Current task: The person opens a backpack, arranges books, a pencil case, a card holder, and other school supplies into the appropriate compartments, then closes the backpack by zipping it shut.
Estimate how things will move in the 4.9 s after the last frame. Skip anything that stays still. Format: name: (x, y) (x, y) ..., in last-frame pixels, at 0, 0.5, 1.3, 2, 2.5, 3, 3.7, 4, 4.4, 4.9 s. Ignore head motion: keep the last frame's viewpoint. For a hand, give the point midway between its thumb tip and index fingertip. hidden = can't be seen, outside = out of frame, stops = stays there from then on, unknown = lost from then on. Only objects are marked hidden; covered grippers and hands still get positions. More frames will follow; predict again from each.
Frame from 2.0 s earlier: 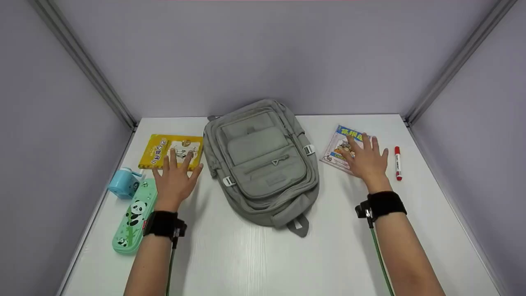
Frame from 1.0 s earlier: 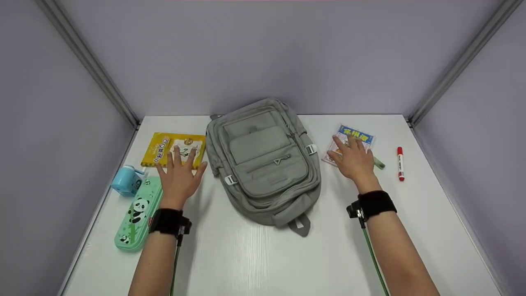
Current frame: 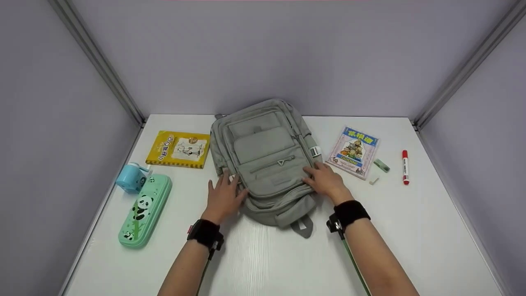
left hand: (241, 182) (242, 185) (234, 178) (260, 185) (262, 196) stops
right hand: (302, 173) (301, 182) (294, 191) (288, 186) (290, 185) (318, 163) (315, 162) (315, 162) (318, 161) (317, 165)

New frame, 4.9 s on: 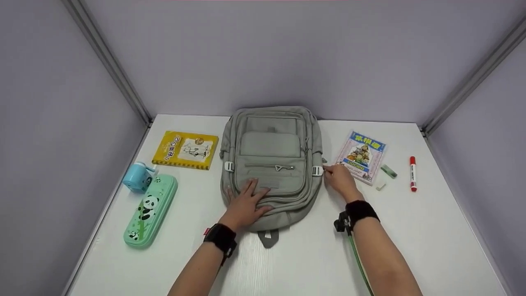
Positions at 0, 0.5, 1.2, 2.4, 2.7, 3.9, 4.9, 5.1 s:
right hand: (324, 170) (325, 186) (320, 201) (294, 219) (291, 220) (288, 212) (292, 213) (292, 213)

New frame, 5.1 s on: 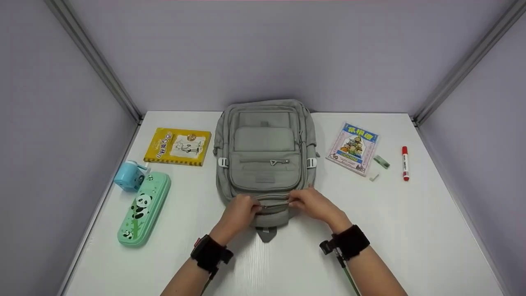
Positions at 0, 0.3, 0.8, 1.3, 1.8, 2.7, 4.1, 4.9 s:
left hand: (260, 209) (241, 207) (234, 209) (234, 205) (220, 202) (211, 185) (213, 162) (214, 156)
right hand: (288, 206) (290, 206) (267, 203) (255, 207) (257, 210) (258, 215) (257, 218) (262, 205)

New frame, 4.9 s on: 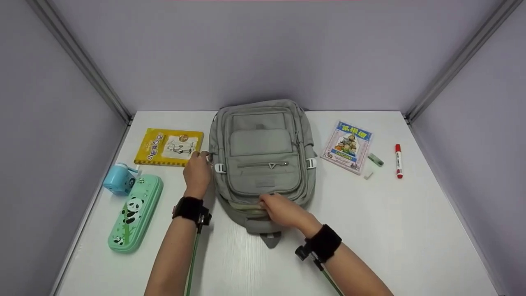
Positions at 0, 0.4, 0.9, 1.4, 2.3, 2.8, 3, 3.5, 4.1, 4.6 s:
pink and blue illustrated book: (347, 147) (347, 147) (347, 147) (347, 147) (347, 147) (347, 147) (347, 147) (347, 147) (332, 163) (331, 182)
left hand: (207, 158) (248, 178) (247, 184) (241, 165) (237, 155) (232, 143) (230, 144) (229, 147) (229, 148) (227, 125)
right hand: (258, 206) (262, 190) (266, 179) (288, 166) (295, 136) (313, 126) (326, 141) (329, 162) (321, 188) (328, 208)

